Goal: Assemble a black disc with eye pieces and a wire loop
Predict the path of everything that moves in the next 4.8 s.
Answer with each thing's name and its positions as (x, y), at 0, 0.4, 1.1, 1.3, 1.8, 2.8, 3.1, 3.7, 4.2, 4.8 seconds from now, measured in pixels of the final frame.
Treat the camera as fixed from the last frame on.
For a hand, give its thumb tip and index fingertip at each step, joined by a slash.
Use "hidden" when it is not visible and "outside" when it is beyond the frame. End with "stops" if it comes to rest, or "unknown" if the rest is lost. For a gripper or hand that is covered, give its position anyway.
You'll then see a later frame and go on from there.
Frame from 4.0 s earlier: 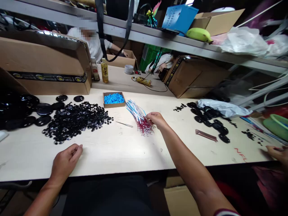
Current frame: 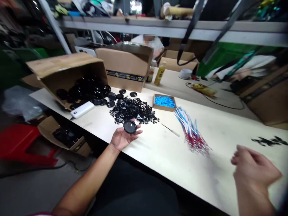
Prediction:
black plastic disc: (130, 127) (138, 132) (136, 133) (135, 133) (135, 133) (136, 133) (136, 132) (136, 133) (137, 134) (142, 139)
small black eye piece: hidden hidden hidden hidden hidden (146, 113) (145, 115) (148, 117) (152, 127) (153, 136)
left hand: (125, 128)/(134, 119) (135, 135)/(141, 125) (136, 133)/(141, 129) (135, 132)/(141, 129) (135, 131)/(140, 127) (136, 132)/(141, 127) (136, 132)/(141, 127) (136, 132)/(142, 128) (138, 134)/(142, 129) (144, 138)/(146, 137)
right hand: (238, 142)/(242, 148) (189, 128)/(189, 127) (132, 116)/(132, 109) (128, 117)/(126, 112) (136, 111)/(134, 111) (145, 114)/(144, 113) (145, 115)/(145, 115) (148, 117)/(148, 116) (153, 127)/(152, 126) (155, 135)/(155, 135)

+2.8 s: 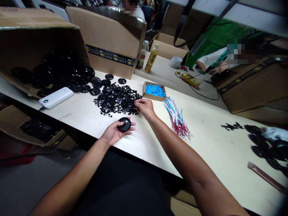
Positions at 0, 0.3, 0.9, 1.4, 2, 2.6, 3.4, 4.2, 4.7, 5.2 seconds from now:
black plastic disc: (124, 124) (124, 124) (125, 125) (126, 126) (131, 130) (133, 132) (144, 136) (150, 138) stops
small black eye piece: (135, 103) (134, 105) (138, 108) (141, 118) (143, 127) (144, 129) (157, 137) (154, 137) (152, 135) hidden
left hand: (124, 123)/(130, 118) (124, 124)/(131, 118) (125, 124)/(131, 119) (127, 126)/(131, 121) (134, 129)/(135, 128) (138, 131)/(137, 130) (150, 136)/(148, 133) (151, 138)/(152, 135) (153, 136)/(152, 134) (155, 136)/(153, 134)
right hand: (135, 104)/(133, 103) (134, 104)/(134, 104) (138, 107)/(138, 106) (142, 117)/(142, 117) (145, 127)/(145, 127) (146, 129)/(145, 129) (159, 137)/(158, 136) (157, 139)/(154, 138) (153, 137)/(150, 135) (154, 136)/(151, 134)

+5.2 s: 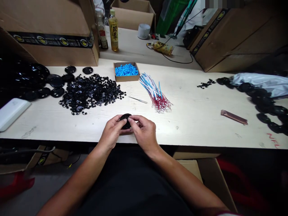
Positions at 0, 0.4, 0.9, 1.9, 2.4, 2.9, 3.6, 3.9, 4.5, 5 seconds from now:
black plastic disc: (126, 121) (127, 122) (123, 123) (124, 127) (125, 127) (125, 128) (125, 128) (124, 128) (125, 129) (120, 120)
left hand: (130, 119)/(131, 117) (130, 118)/(130, 119) (125, 119)/(127, 118) (126, 123)/(127, 124) (127, 123)/(129, 122) (126, 124)/(129, 122) (126, 125)/(128, 123) (125, 124)/(126, 123) (126, 125)/(125, 128) (122, 116)/(118, 116)
right hand: (130, 120)/(128, 118) (132, 119)/(129, 118) (126, 120)/(126, 118) (126, 124)/(129, 126) (126, 122)/(129, 125) (125, 123)/(129, 125) (125, 124)/(128, 126) (125, 124)/(127, 126) (128, 125)/(128, 126) (152, 104)/(152, 103)

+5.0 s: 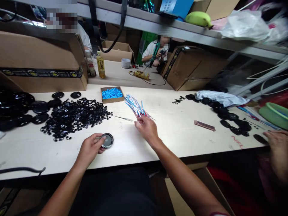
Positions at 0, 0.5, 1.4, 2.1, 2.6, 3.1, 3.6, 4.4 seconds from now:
red wire with blue-and-white strip: hidden (142, 109) (149, 107) (151, 116) (128, 137) (123, 140) (118, 142) (118, 144)
left hand: (108, 136)/(105, 137) (100, 135)/(97, 136) (100, 137)/(97, 138) (97, 135)/(97, 136) (130, 149)/(131, 146) (126, 149)/(125, 146) (121, 148)/(121, 145) (120, 149)/(121, 145)
right hand: (136, 122)/(137, 121) (141, 112)/(142, 114) (149, 111)/(148, 113) (152, 114)/(151, 116) (129, 137)/(129, 141) (123, 139)/(124, 142) (119, 144)/(119, 144) (121, 145)/(119, 147)

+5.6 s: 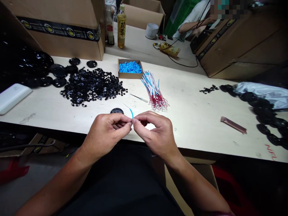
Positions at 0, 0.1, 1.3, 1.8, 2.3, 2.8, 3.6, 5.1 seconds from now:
red wire with blue-and-white strip: (133, 118) (133, 118) (130, 118) (128, 116) (127, 115) (126, 114) (126, 117) hidden
left hand: (133, 124)/(136, 124) (133, 124)/(136, 124) (133, 124)/(134, 125) (130, 122)/(132, 121) (128, 121)/(130, 121) (126, 120)/(128, 118) (126, 123)/(128, 122) unknown
right hand: (135, 121)/(132, 123) (135, 121)/(132, 124) (136, 120)/(132, 124) (133, 119)/(128, 121) (131, 119)/(127, 120) (132, 118)/(127, 117) (134, 118)/(129, 122) (124, 60)/(127, 62)

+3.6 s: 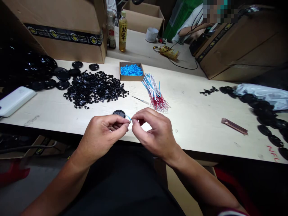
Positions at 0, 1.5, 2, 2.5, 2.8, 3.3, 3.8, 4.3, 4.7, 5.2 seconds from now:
red wire with blue-and-white strip: (130, 119) hidden (98, 161) (94, 162) (92, 162) (91, 163) (89, 164) stops
right hand: (137, 120)/(133, 124) (126, 63)/(129, 65) (126, 65)/(128, 63) (123, 62)/(126, 63) (125, 63)/(128, 64) (126, 66)/(130, 64) (125, 64)/(128, 64) (125, 59)/(128, 62) (124, 61)/(126, 61) (122, 59)/(124, 60)

